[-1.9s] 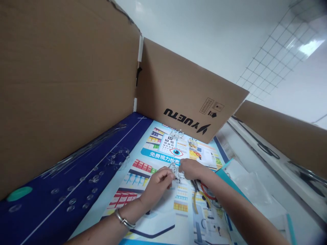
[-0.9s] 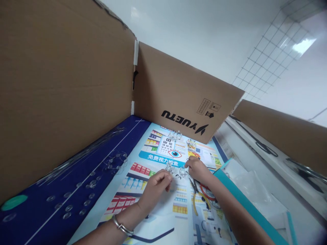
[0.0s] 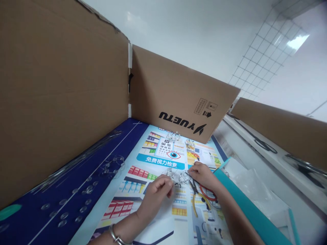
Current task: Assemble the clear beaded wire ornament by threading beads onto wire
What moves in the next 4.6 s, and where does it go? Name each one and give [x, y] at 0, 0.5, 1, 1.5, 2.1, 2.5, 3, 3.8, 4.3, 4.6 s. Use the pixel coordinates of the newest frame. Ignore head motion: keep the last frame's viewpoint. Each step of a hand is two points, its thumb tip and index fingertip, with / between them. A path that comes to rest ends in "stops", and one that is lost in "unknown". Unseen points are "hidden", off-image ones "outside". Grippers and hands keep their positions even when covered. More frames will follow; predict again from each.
clear beaded wire ornament: [177, 183] [178, 187] [179, 189] stops
left hand: [172, 180]/[173, 193] [175, 185]/[175, 198] [176, 187]/[175, 201] [176, 187]/[175, 201] [176, 188]/[176, 201] [176, 187]/[176, 201] [176, 188]/[176, 199] stops
right hand: [193, 172]/[190, 176] [189, 178]/[189, 174] [187, 174]/[187, 169] [193, 164]/[195, 172] [190, 178]/[191, 185] [188, 182]/[189, 189] [194, 180]/[188, 178] [198, 178]/[191, 177] [194, 181]/[188, 178] [195, 180]/[189, 176]

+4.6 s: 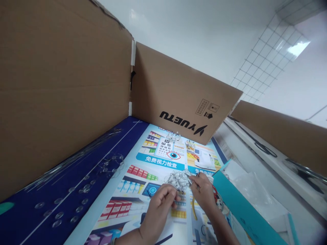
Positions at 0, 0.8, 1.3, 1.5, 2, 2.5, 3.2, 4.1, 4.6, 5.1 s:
left hand: [176, 189]/[178, 199] [175, 189]/[178, 195] [176, 189]/[178, 194] [176, 190]/[178, 193] [176, 190]/[178, 192] [176, 191]/[179, 193] [177, 193]/[181, 196] [177, 194]/[181, 196] [176, 191]/[179, 193] [175, 188]/[179, 186]
right hand: [195, 182]/[189, 177] [193, 183]/[187, 176] [192, 183]/[186, 180] [191, 184]/[185, 181] [189, 185]/[183, 182] [194, 181]/[189, 178] [186, 181]/[186, 185] [186, 182]/[185, 185] [188, 184]/[185, 184] [184, 193]/[181, 194]

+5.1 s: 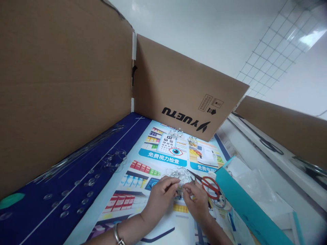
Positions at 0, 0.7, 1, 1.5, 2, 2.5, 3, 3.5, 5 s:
left hand: [178, 183]/[181, 182] [184, 193]/[184, 201] [176, 184]/[177, 190] [179, 188]/[179, 182] [180, 190]/[186, 191] [177, 185]/[178, 180] [181, 185]/[177, 183] [178, 182]/[174, 183] [176, 181]/[174, 182]
right hand: [186, 189]/[184, 190] [186, 195]/[182, 197] [187, 191]/[183, 192] [187, 191]/[184, 192] [185, 191]/[180, 193] [182, 189]/[178, 193] [181, 194]/[178, 198] [196, 219]/[176, 211] [177, 211]/[173, 211]

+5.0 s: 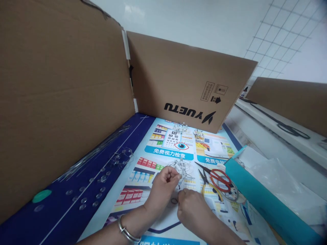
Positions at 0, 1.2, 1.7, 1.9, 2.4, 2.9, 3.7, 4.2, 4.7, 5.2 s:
clear beaded wire ornament: [181, 182] [180, 180] [179, 180] [179, 180] [178, 178] stops
clear bead: hidden [183, 177] [181, 175] [181, 175] [180, 173] [180, 172] [189, 181] stops
left hand: [180, 175]/[178, 176] [179, 174]/[177, 175] [177, 175]/[181, 174] [177, 176]/[181, 176] [175, 174]/[180, 174] [175, 174]/[179, 171] [174, 179]/[181, 173] [176, 177]/[180, 177] [174, 173]/[177, 172] [174, 173]/[180, 171]
right hand: [185, 204]/[181, 203] [188, 180]/[187, 184] [185, 176]/[185, 180] [184, 176]/[182, 178] [183, 174]/[182, 175] [183, 172]/[181, 175] [184, 175]/[181, 177] [185, 177]/[182, 178] [184, 176]/[181, 179] [184, 175]/[181, 177]

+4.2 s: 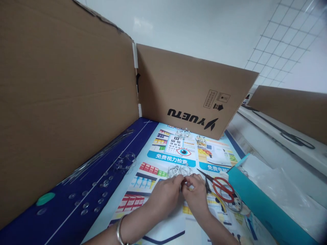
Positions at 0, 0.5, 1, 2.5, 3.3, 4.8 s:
clear beaded wire ornament: [183, 184] [181, 183] [181, 183] [178, 178] stops
clear bead: [192, 188] [191, 188] [191, 187] [187, 182] [186, 180] hidden
left hand: [178, 185]/[182, 184] [176, 180]/[179, 179] [177, 180]/[183, 178] [173, 176]/[179, 172] [172, 175]/[178, 170] [174, 177]/[179, 176]
right hand: [188, 184]/[185, 186] [187, 184]/[183, 187] [187, 183]/[183, 184] [184, 177]/[181, 180] [183, 175]/[180, 178] [184, 178]/[180, 181]

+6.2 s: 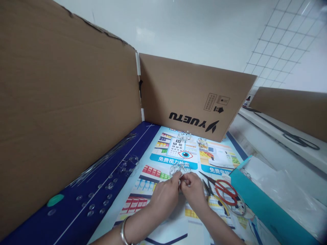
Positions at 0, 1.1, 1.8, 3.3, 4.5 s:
left hand: [175, 185]/[180, 175] [177, 180]/[180, 181] [176, 179]/[179, 179] stops
right hand: [187, 181]/[184, 185] [186, 184]/[182, 184] [187, 183]/[186, 185] [184, 181]/[181, 180] [186, 179]/[181, 179]

